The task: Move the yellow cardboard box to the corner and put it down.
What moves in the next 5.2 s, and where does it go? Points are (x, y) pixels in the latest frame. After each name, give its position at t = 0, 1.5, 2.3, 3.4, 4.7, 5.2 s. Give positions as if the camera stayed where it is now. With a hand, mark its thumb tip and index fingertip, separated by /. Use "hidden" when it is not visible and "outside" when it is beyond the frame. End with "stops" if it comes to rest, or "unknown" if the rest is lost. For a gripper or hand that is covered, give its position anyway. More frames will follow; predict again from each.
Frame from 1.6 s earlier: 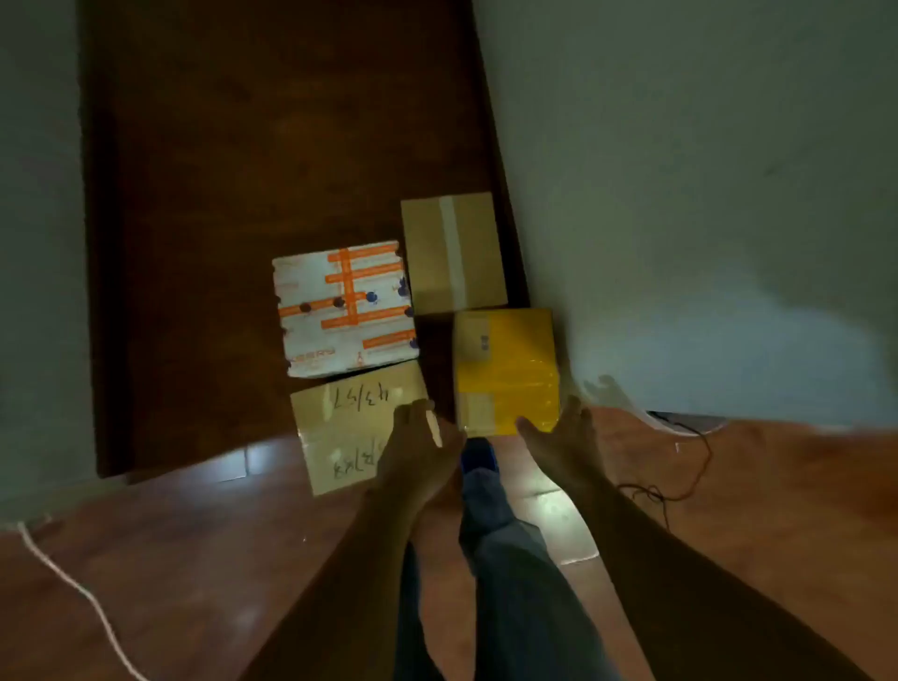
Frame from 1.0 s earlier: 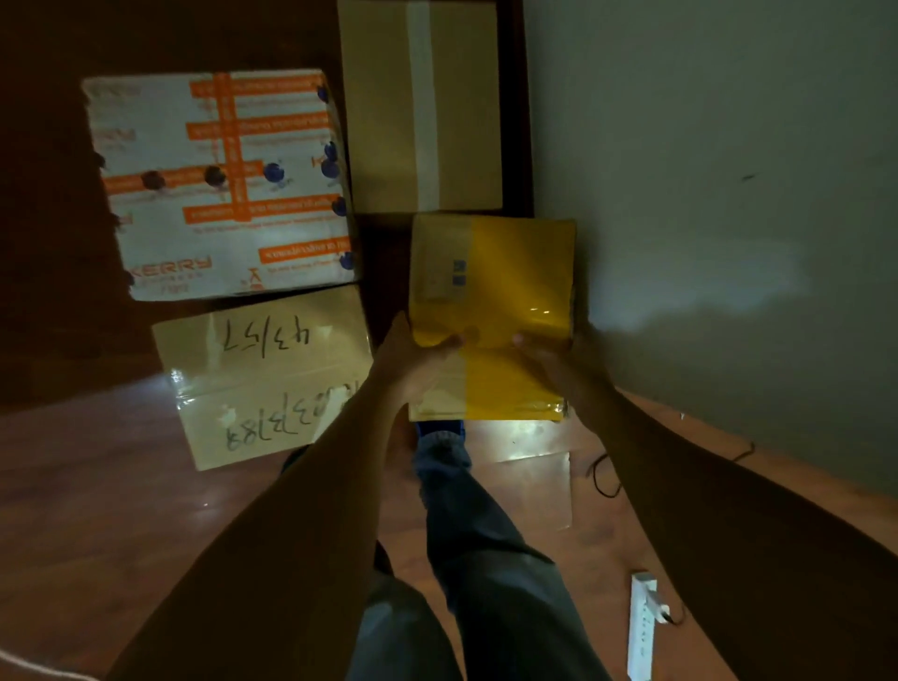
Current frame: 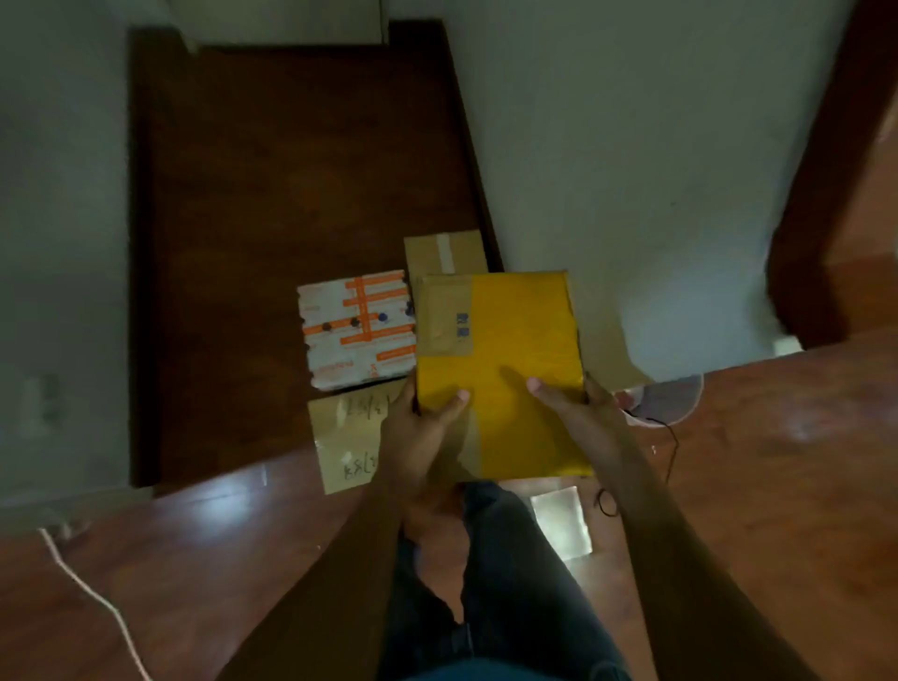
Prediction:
yellow cardboard box: (500, 374) outside outside outside (177, 65) (195, 70)
left hand: (469, 392)/(439, 366) outside outside outside (184, 30)/(150, 33) (186, 73)/(156, 90)
right hand: (536, 372)/(561, 353) outside outside outside (166, 28)/(156, 33) (179, 39)/(163, 20)

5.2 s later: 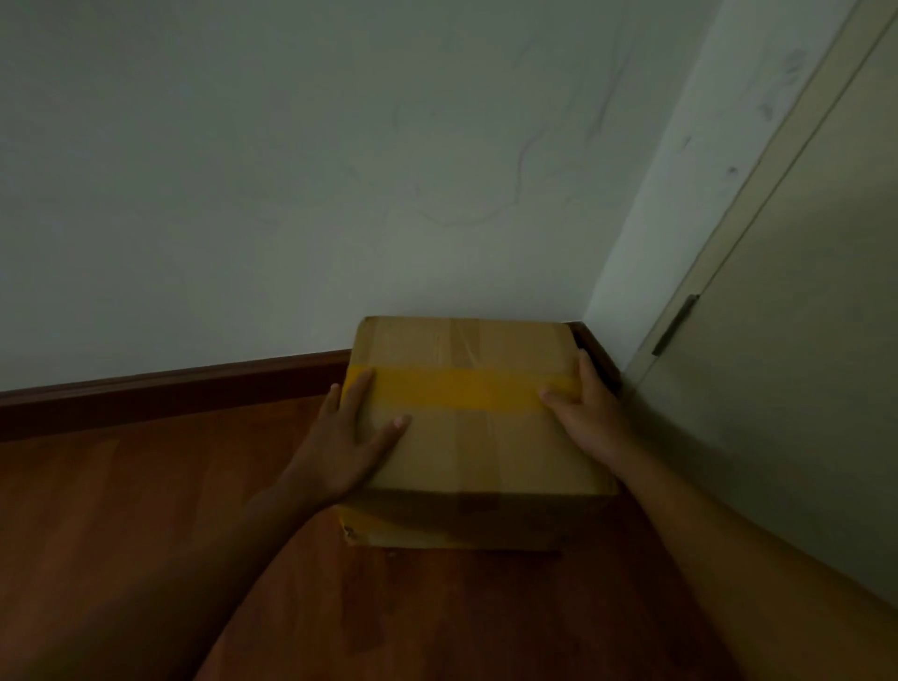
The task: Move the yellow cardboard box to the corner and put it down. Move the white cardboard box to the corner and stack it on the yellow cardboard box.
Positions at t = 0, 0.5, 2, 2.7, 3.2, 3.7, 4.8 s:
yellow cardboard box: (474, 428) (535, 412) hidden hidden hidden hidden (551, 424)
left hand: (406, 414)/(368, 364) (513, 412)/(486, 357) unknown
right hand: (541, 383)/(579, 350) (580, 372)/(607, 339) outside unknown

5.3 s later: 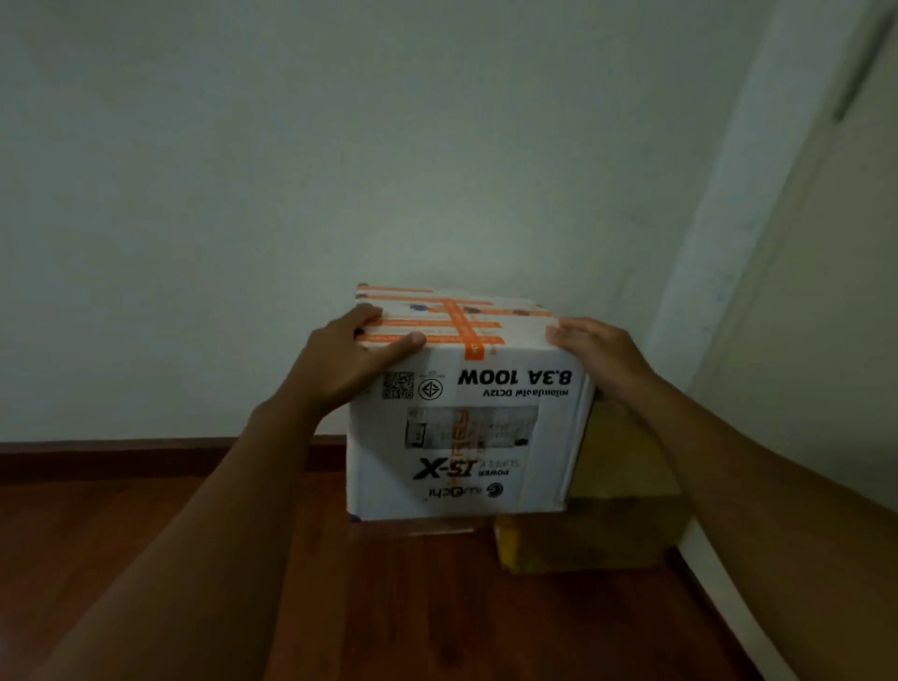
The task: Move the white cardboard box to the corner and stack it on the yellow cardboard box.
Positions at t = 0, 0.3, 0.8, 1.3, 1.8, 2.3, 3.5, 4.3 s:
white cardboard box with orange tape: (463, 407) (516, 384) (628, 323) (632, 386) (641, 404) (668, 261) (634, 405) (663, 403)
left hand: (417, 333)/(380, 305) (492, 271)/(444, 249) (562, 240)/(509, 212) (576, 367)/(534, 302) (568, 369)/(534, 316) (588, 303)/(555, 236) (568, 403)/(554, 342) (608, 403)/(596, 341)
right hand: (543, 331)/(553, 324) (611, 300)/(608, 302) (730, 208)/(726, 209) (713, 297)/(717, 287) (702, 304)/(708, 301) (776, 224)/(784, 190) (659, 388)/(680, 352) (695, 383)/(716, 360)

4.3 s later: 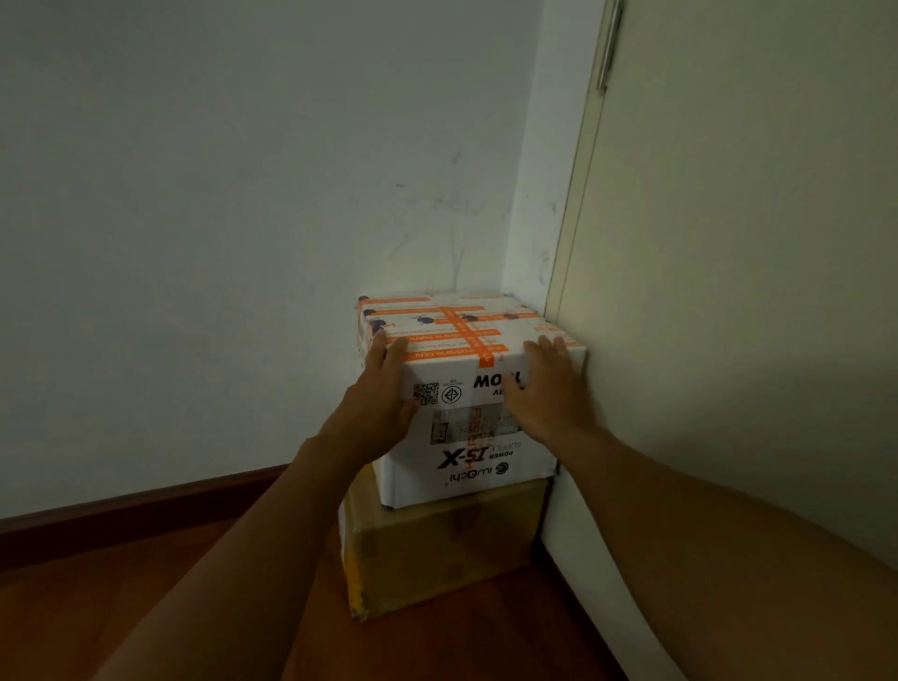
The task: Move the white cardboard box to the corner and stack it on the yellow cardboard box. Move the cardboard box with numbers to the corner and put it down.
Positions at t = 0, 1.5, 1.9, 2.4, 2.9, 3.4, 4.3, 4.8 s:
white cardboard box with orange tape: (463, 397) hidden hidden hidden hidden hidden (370, 401) (370, 401)
cardboard box with handwritten numbers: hidden hidden hidden hidden hidden outside (166, 555) (200, 534)

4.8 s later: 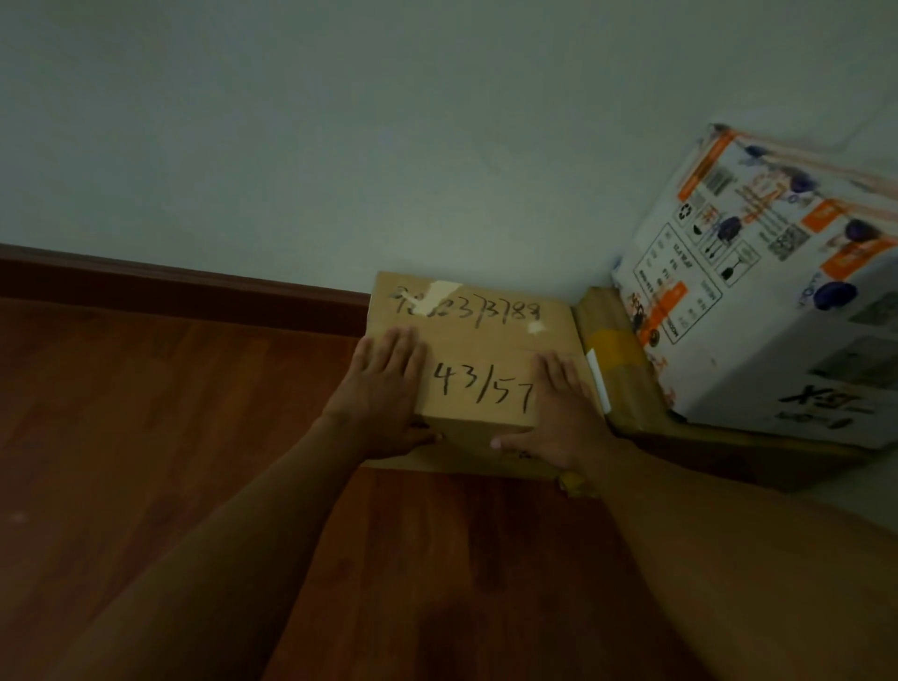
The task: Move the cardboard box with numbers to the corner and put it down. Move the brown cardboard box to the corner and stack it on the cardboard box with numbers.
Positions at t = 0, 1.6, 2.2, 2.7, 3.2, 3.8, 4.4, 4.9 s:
cardboard box with handwritten numbers: (477, 372) hidden hidden hidden (478, 452) stops
brown cardboard box with white tape: hidden hidden hidden outside outside outside (41, 233) (478, 288)

